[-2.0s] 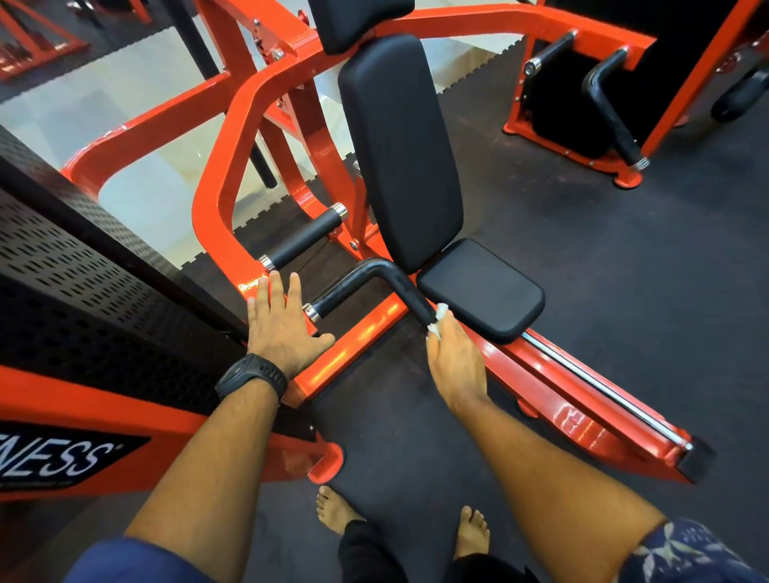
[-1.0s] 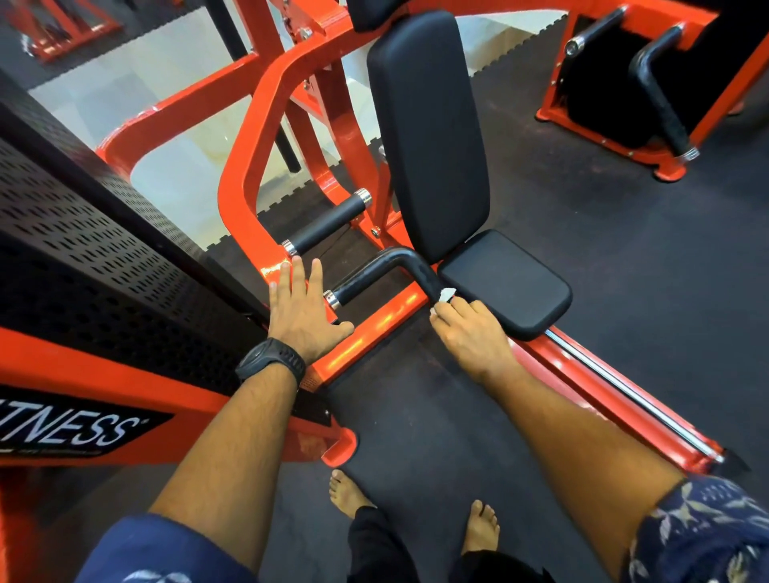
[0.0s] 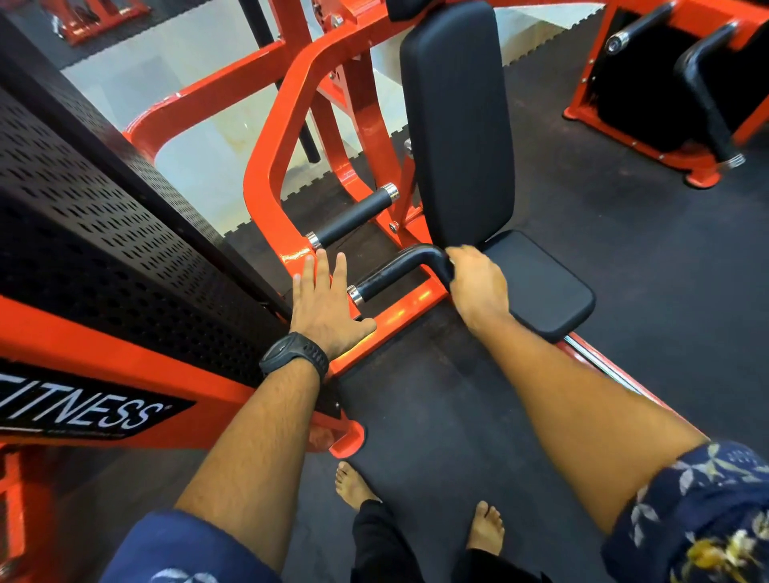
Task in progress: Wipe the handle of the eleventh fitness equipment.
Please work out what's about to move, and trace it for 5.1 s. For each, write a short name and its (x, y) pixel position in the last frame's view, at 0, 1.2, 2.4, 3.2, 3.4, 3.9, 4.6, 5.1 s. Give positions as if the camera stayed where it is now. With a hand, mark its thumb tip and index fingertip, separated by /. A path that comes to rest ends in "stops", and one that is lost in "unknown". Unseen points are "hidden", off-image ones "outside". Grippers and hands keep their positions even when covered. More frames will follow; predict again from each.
white wet wipe: hidden (380, 299) (437, 248) (325, 195) (328, 198) (334, 204) (369, 196) (344, 236)
left hand: (371, 318)/(335, 251) (371, 317)/(333, 252) (348, 276)/(302, 229) (331, 254)/(283, 211) (332, 259)/(283, 213) (332, 260)/(285, 213) (331, 251)/(283, 215) (332, 250)/(284, 213)
right hand: (463, 273)/(454, 267) (382, 284)/(376, 292) (458, 262)/(451, 253) (327, 227)/(312, 215) (343, 224)/(326, 211) (354, 231)/(332, 219) (366, 218)/(365, 206) (345, 238)/(344, 241)

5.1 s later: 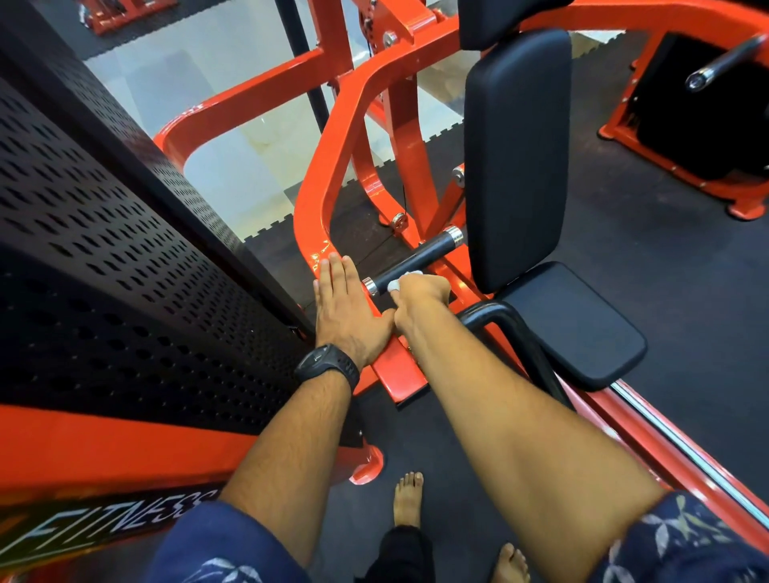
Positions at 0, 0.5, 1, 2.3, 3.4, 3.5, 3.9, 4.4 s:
white wet wipe: (400, 282) (370, 252) (439, 216) (393, 245) (479, 239) (510, 236) outside hidden
left hand: (390, 300)/(339, 256) (390, 309)/(340, 257) (389, 311)/(358, 253) (391, 312)/(350, 254) (470, 251)/(479, 235) (507, 252)/(516, 236) outside unknown
right hand: (402, 286)/(399, 287) (399, 278)/(386, 266) (454, 236)/(442, 217) (414, 260)/(398, 252) (482, 242)/(479, 238) (520, 245)/(511, 235) outside unknown

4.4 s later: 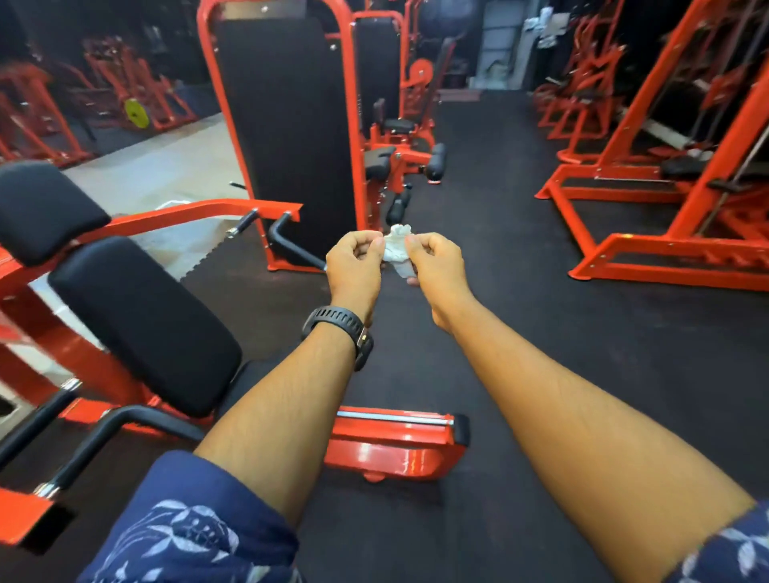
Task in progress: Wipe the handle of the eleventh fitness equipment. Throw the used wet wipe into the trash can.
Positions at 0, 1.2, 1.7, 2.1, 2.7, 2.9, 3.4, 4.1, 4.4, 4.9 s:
white wet wipe: (398, 248) (639, 75) (524, 68) (419, 68) (312, 67) (282, 71) (201, 68) (145, 69) (149, 70) (158, 70)
left hand: (378, 244)/(383, 239) (625, 79)/(626, 82) (507, 73)/(508, 72) (408, 70)/(407, 70) (305, 70)/(305, 69) (275, 74)/(275, 74) (194, 70)/(194, 70) (139, 69)/(139, 69) (144, 71)/(144, 71) (154, 70)/(155, 70)
right hand: (411, 240)/(404, 246) (636, 73)/(632, 76) (518, 65)/(514, 68) (413, 68)/(412, 64) (311, 66)/(311, 66) (281, 70)/(281, 70) (202, 68)/(200, 65) (149, 70)/(148, 68) (154, 72)/(154, 70) (163, 70)/(162, 69)

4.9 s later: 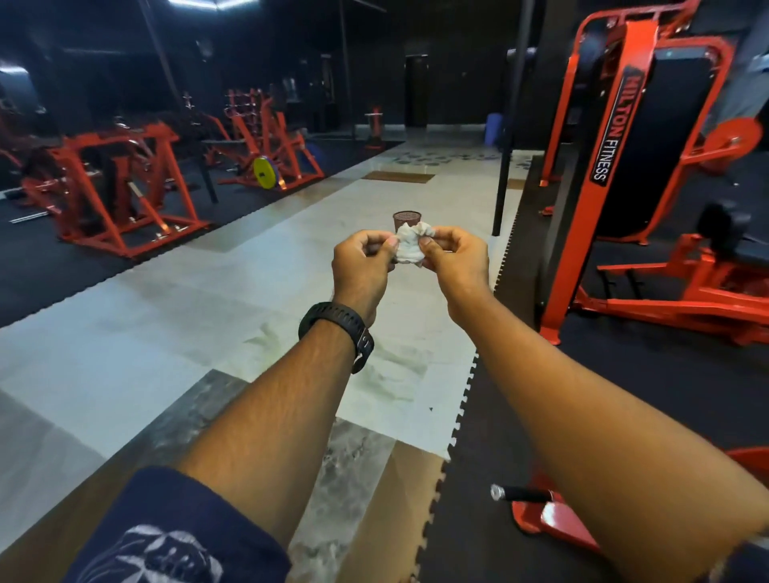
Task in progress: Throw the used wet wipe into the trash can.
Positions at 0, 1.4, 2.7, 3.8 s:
white wet wipe: (411, 242) (390, 143) (404, 151) (406, 220)
left hand: (389, 238)/(391, 237) (385, 143)/(385, 143) (401, 151)/(401, 151) (403, 214)/(402, 216)
right hand: (420, 237)/(420, 230) (394, 141)/(394, 140) (406, 152)/(407, 152) (409, 217)/(411, 219)

